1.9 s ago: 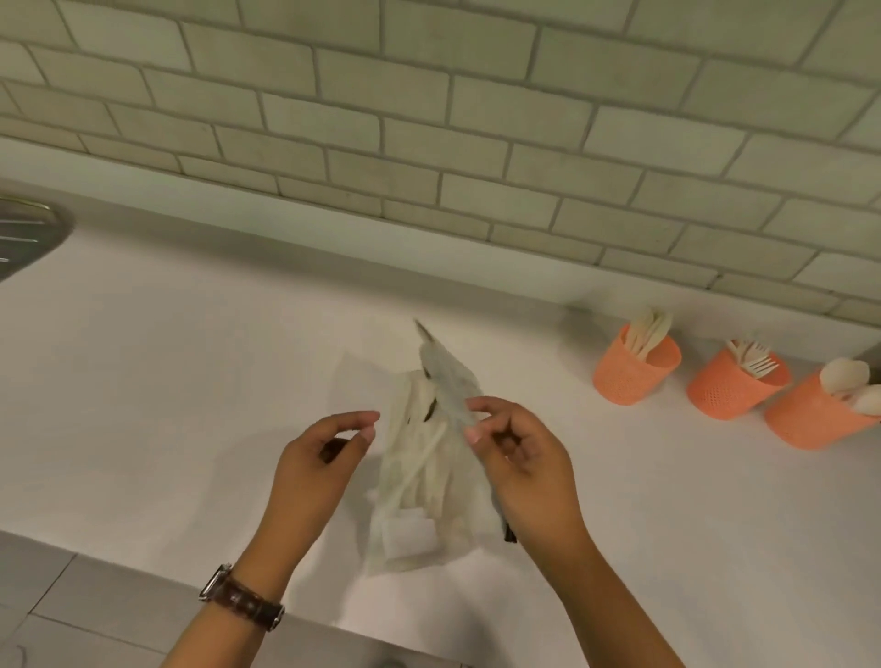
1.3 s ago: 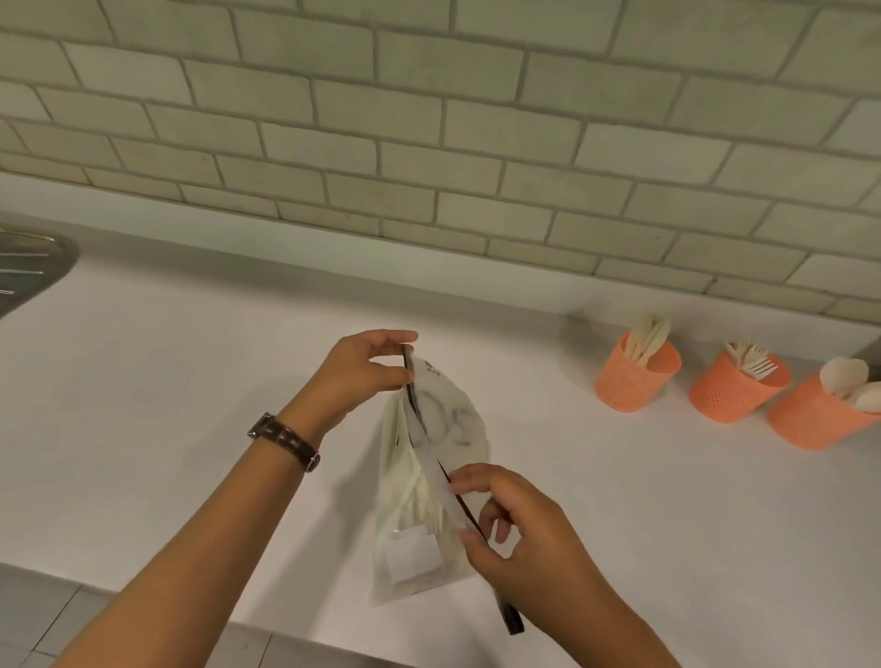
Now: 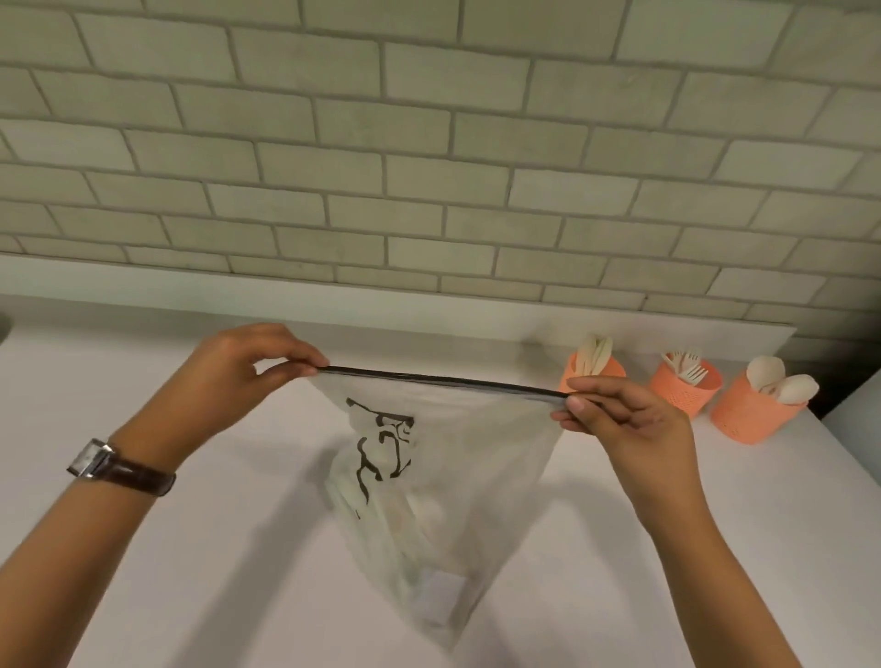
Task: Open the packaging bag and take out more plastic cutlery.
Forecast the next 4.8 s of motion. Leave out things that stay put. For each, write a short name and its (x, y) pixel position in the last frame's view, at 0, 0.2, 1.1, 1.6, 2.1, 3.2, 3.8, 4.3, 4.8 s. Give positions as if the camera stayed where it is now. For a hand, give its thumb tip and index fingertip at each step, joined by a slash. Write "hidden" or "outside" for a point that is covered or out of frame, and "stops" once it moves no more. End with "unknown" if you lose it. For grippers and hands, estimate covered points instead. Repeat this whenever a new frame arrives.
translucent plastic zip bag: (434, 482) (424, 484) (402, 505) (404, 390) (411, 455) (408, 469) (399, 483) (396, 474) (395, 488)
left hand: (316, 369)/(332, 365) (296, 378)/(333, 367) (308, 446)/(327, 404) (282, 287)/(309, 291) (338, 459)/(327, 450) (328, 453)/(317, 451) (316, 455)/(339, 452) (333, 430)/(360, 443) (295, 477)/(317, 465)
right hand: (572, 399)/(570, 383) (553, 383)/(552, 374) (497, 462)/(507, 479) (524, 278)/(537, 311) (502, 469)/(513, 467) (493, 454)/(493, 459) (450, 459)/(451, 476) (486, 448)/(471, 445) (479, 491)/(484, 485)

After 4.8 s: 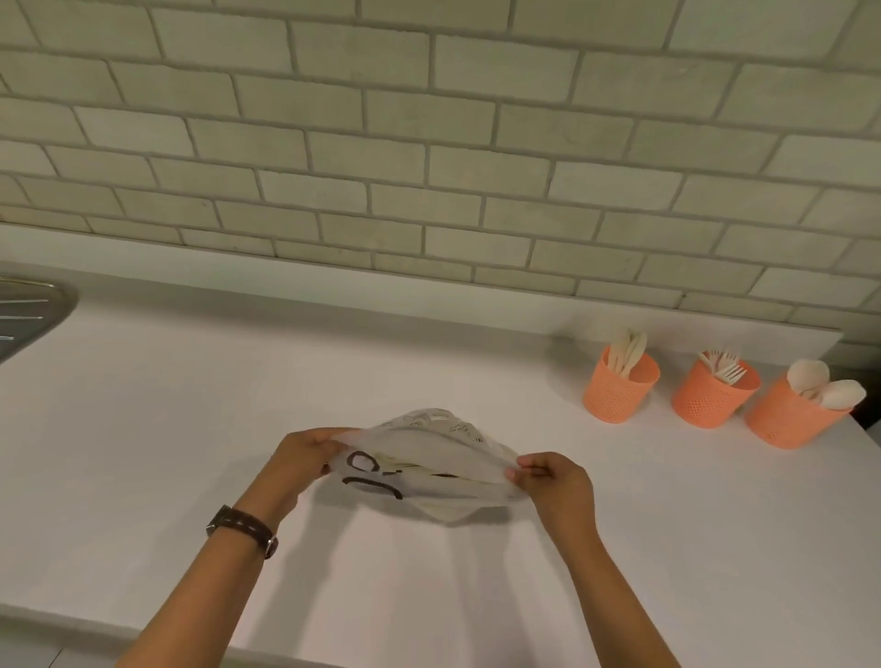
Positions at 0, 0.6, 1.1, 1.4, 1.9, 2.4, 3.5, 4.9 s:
translucent plastic zip bag: (429, 464) (431, 469) (429, 476) (419, 478) (429, 470) (454, 465) (487, 462) (465, 452)
left hand: (336, 447)/(357, 437) (366, 466)/(382, 467) (329, 452)/(344, 438) (352, 435)/(362, 453) (332, 464)/(376, 435) (452, 537)/(424, 427) (432, 457)/(443, 382) (443, 480)/(418, 399)
right hand: (510, 473)/(515, 467) (490, 423)/(473, 426) (509, 468)/(514, 479) (500, 465)/(487, 463) (495, 441)/(506, 431) (500, 393)/(449, 375) (565, 442)/(537, 404) (475, 487)/(485, 463)

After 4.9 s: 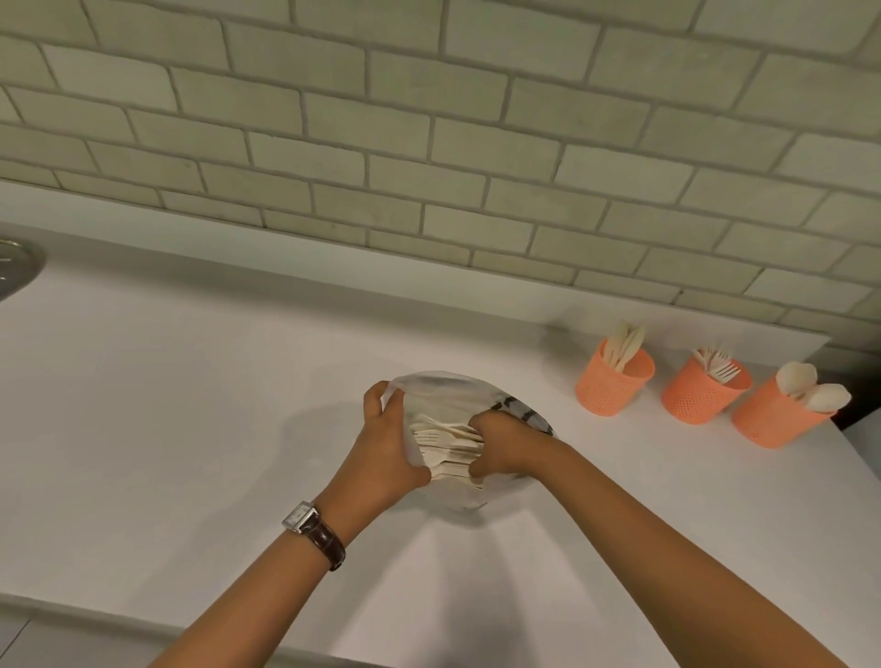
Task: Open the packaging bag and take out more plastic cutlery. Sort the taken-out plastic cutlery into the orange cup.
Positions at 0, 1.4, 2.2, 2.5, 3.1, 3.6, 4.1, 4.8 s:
translucent plastic zip bag: (458, 441) (459, 436) (438, 441) stops
bunch of white plastic cutlery: (452, 443) (511, 401) (642, 336) (746, 326) outside outside outside outside
white plastic fork: hidden hidden (663, 287) (776, 275) outside outside outside outside
white plastic spoon: hidden hidden (663, 381) (768, 377) outside outside hidden hidden
left hand: (437, 470)/(414, 386) (421, 447)/(398, 370) (512, 394)/(544, 391) (625, 373)/(663, 360) (856, 436)/(864, 416) (865, 408)/(877, 383) (839, 396)/(847, 385) (835, 410)/(862, 386)
right hand: (468, 477)/(479, 453) (523, 428)/(522, 414) (600, 369)/(604, 356) (685, 353)/(690, 349) (868, 430)/outside outside outside/(855, 361) outside/(868, 379)

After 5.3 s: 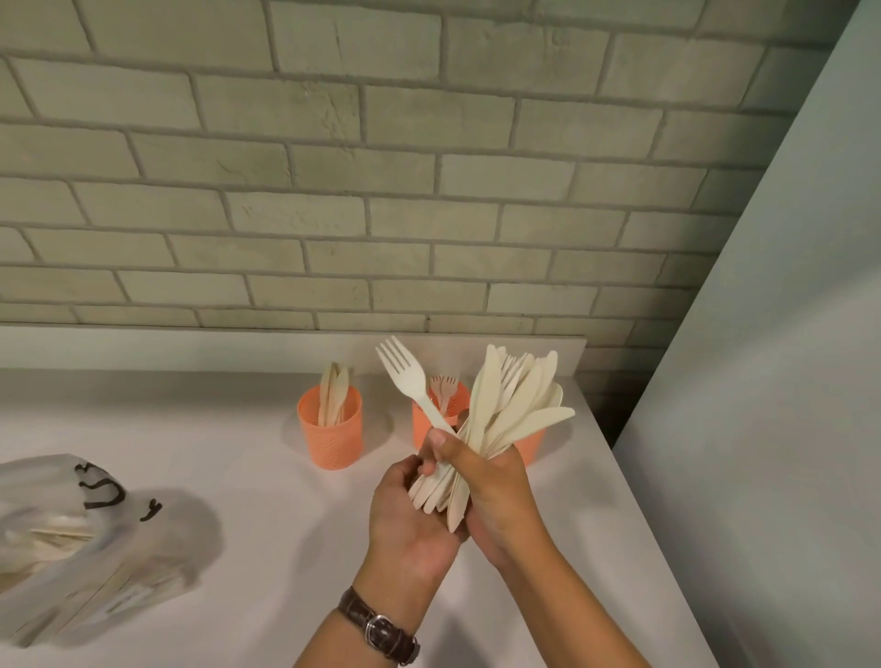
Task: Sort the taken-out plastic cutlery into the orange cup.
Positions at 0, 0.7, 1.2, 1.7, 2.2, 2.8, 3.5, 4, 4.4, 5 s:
bunch of white plastic cutlery: (489, 427) (534, 504) (551, 476) (509, 468) (518, 473) (547, 501) (494, 469) (491, 463) (481, 471) (488, 455)
white plastic fork: (427, 402) (478, 453) (436, 389) hidden hidden hidden hidden hidden hidden hidden
white plastic knife: hidden hidden hidden (493, 463) (483, 469) (352, 373) (356, 395) (356, 395) (356, 395) hidden
white plastic knife: hidden hidden hidden hidden hidden hidden hidden (481, 457) (446, 439) (315, 373)
left hand: (433, 451)/(449, 443) (478, 452)/(476, 445) (442, 387)/(422, 371) (505, 477)/(485, 474) (478, 472)/(483, 475) (352, 381)/(354, 377) (453, 447)/(447, 448) (486, 476)/(493, 462) (442, 447)/(457, 430) (315, 380)/(314, 375)
right hand: (423, 435)/(439, 416) (488, 511)/(497, 513) (501, 477)/(519, 479) (468, 503)/(463, 464) (473, 475)/(469, 461) (505, 505)/(519, 507) (446, 498)/(469, 486) (443, 499)/(459, 451) (438, 489)/(445, 472) (452, 462)/(447, 456)

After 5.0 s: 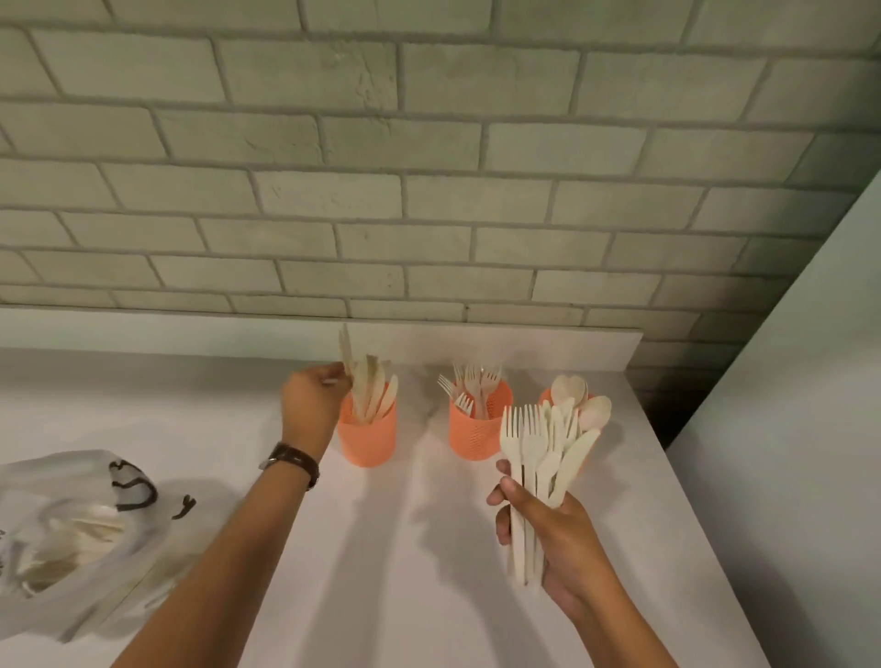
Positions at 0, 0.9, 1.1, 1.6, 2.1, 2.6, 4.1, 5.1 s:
bunch of white plastic cutlery: (540, 475) (572, 501) (583, 502) (612, 494) (577, 475) (601, 497) (554, 475) (541, 470)
few white plastic forks: (516, 475) (523, 473) (516, 435) (487, 394) hidden hidden hidden hidden
white plastic fork: hidden (566, 496) (577, 497) (606, 489) (567, 484) (491, 359) hidden hidden
few white plastic knives: hidden hidden hidden hidden hidden (604, 491) (530, 472) (366, 384)
white plastic fork: hidden hidden hidden hidden hidden hidden (544, 452) (530, 470)
white plastic knife: hidden hidden hidden hidden hidden hidden (551, 408) (532, 442)
left hand: (348, 377)/(347, 370) (532, 474)/(539, 486) (523, 435)/(523, 440) (498, 386)/(471, 368) (574, 484)/(562, 486) (490, 351)/(481, 357) (531, 470)/(546, 468) (357, 397)/(354, 392)
right hand: (499, 482)/(493, 473) (506, 523)/(513, 516) (534, 496)/(527, 506) (554, 493)/(563, 485) (525, 512)/(516, 471) (545, 493)/(578, 502) (535, 468)/(510, 502) (528, 492)/(513, 490)

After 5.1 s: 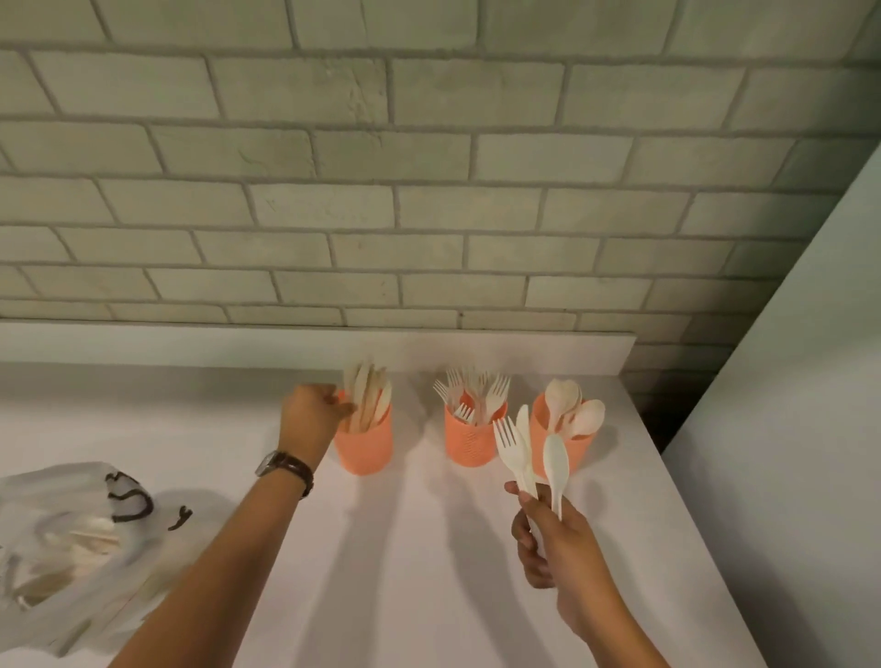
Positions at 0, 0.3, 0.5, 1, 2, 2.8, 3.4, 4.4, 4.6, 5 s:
translucent plastic zip bag: (94, 554) (94, 554) (94, 554) (94, 554) (94, 554) (94, 554) (94, 554) outside outside outside
bunch of white plastic cutlery: (534, 475) (542, 475) (546, 479) (573, 495) (558, 495) hidden hidden hidden hidden hidden
white plastic knife: (526, 448) (520, 433) (514, 434) (543, 479) (533, 488) (350, 401) hidden hidden hidden hidden
white plastic spoon: (556, 479) (571, 477) (579, 478) (593, 491) (573, 489) (568, 478) (582, 417) hidden hidden hidden
left hand: (353, 406)/(349, 401) (368, 405)/(360, 384) (460, 456)/(462, 454) (526, 475)/(532, 488) (543, 497)/(537, 492) (355, 422)/(340, 414) (297, 499)/(303, 480) (6, 517)/(38, 490) outside/(35, 474) outside/(9, 476)
right hand: (522, 497)/(507, 495) (531, 498)/(531, 495) (529, 497)/(529, 500) (561, 501)/(541, 513) (546, 494)/(534, 512) (564, 488)/(561, 492) (573, 421)/(597, 392) (50, 554)/(27, 552) (61, 567)/(89, 518) (98, 587)/(118, 556)

